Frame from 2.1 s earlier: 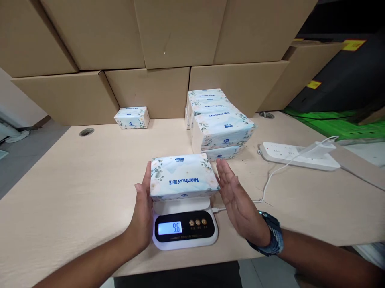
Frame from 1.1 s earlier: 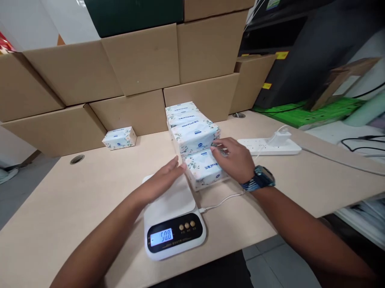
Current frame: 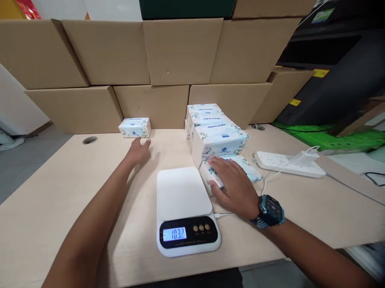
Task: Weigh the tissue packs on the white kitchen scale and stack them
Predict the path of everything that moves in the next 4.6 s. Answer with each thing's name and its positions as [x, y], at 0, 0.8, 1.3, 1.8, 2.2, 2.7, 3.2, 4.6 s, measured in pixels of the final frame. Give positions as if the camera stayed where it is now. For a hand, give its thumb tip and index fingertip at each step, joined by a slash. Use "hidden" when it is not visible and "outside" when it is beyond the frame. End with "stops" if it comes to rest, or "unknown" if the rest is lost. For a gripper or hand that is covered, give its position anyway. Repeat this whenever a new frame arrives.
Manhua floral tissue pack: [135, 128] [135, 128] [135, 131] [135, 132] [136, 132] [137, 136] [137, 138] [37, 54]
left hand: [149, 142]/[142, 138] [113, 139]/[114, 138] [113, 134]/[117, 132] [115, 130]/[113, 131] [118, 131]/[120, 131] [123, 133]/[128, 136] [129, 137]/[132, 139] [15, 81]/outside
right hand: [211, 182]/[204, 164] [143, 127]/[154, 131] [146, 125]/[153, 128] [145, 123]/[153, 126] [148, 123]/[151, 126] unknown

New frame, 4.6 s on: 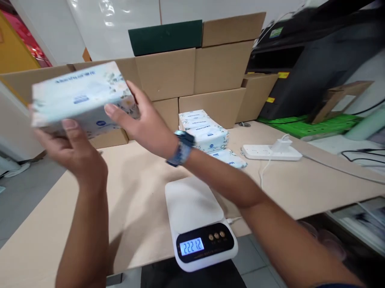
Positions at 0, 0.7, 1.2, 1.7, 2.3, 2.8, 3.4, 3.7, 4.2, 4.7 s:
Manhua floral tissue pack: [84, 100] [189, 192] [191, 192] [191, 192] [193, 191] stops
left hand: [73, 116]/[57, 98] [173, 224]/[175, 189] [173, 224]/[174, 188] [174, 220]/[175, 187] [164, 210]/[171, 183] [160, 215]/[157, 170] [171, 244]/[158, 171] [185, 258]/[158, 176] [186, 246]/[161, 177] [182, 227]/[162, 173]
right hand: [151, 91]/[128, 91] [223, 193]/[215, 180] [214, 177]/[207, 163] [210, 176]/[204, 164] [219, 180]/[217, 164] [238, 195]/[219, 159] [248, 214]/[224, 162] [230, 237]/[230, 163] [234, 251]/[227, 179] unknown

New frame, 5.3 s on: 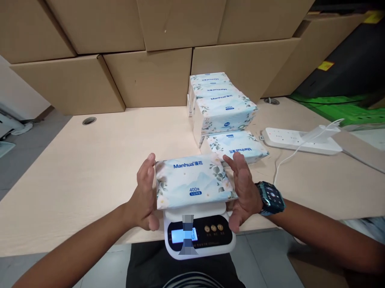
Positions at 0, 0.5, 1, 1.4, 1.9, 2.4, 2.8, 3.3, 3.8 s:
Manhua floral tissue pack: [194, 182] [194, 181] [193, 181] [194, 181] [199, 207] [283, 125] [251, 127] [252, 129] [242, 130]
white kitchen scale: [199, 222] [199, 222] [199, 222] [199, 222] [199, 222] [199, 222] [199, 222] [200, 205] [181, 201]
left hand: [153, 237]/[150, 171] [156, 230]/[151, 167] [151, 232]/[152, 166] [156, 231]/[155, 166] [175, 218]/[168, 220] [256, 157]/[265, 99] [227, 149]/[236, 122] [221, 229]/[228, 180] [199, 259]/[206, 223]
right hand: [218, 237]/[242, 173] [219, 234]/[241, 166] [219, 227]/[238, 164] [220, 235]/[234, 168] unknown

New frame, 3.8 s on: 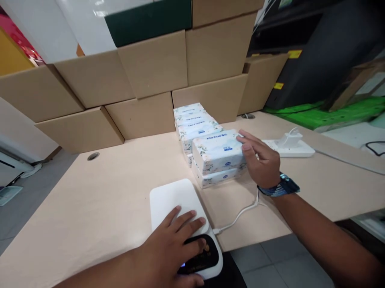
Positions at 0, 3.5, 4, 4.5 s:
white kitchen scale: [182, 224] [190, 215] stops

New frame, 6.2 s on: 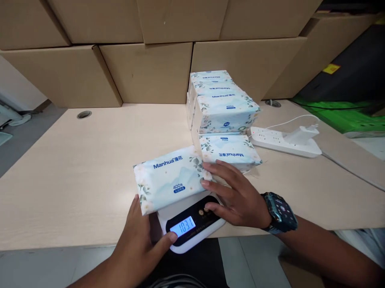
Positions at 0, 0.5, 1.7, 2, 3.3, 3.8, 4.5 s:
Manhua floral tissue pack: [173, 178] [182, 169] [187, 168] [187, 170] [180, 172] [182, 171] [148, 161]
white kitchen scale: [186, 214] [187, 210] [178, 202] stops
left hand: [172, 225]/[164, 186] [178, 224]/[167, 178] [130, 163]/[148, 143] [127, 166]/[148, 143] [151, 207]/[149, 147] [169, 198]/[151, 147] [151, 179]/[125, 135]
right hand: [206, 201]/[202, 181] [208, 193]/[210, 180] [206, 196]/[209, 180] [210, 194]/[213, 175] [216, 201]/[221, 163] [214, 197]/[217, 159] [161, 174]/[124, 176]

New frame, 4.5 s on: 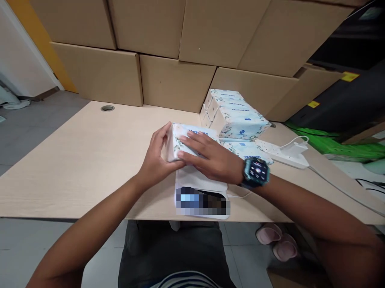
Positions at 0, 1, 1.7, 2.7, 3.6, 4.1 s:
Manhua floral tissue pack: [245, 152] [245, 152] [245, 152] [240, 153] [214, 158] [214, 158]
Manhua floral tissue pack: [194, 142] [156, 111] [154, 103] stops
left hand: [187, 162]/[172, 122] [146, 142]/[144, 134] [143, 140]/[141, 136] unknown
right hand: [191, 160]/[172, 153] [147, 117]/[138, 110] [134, 88]/[114, 65] [269, 144]/[256, 145] [249, 140]/[231, 127] [254, 153]/[230, 141]

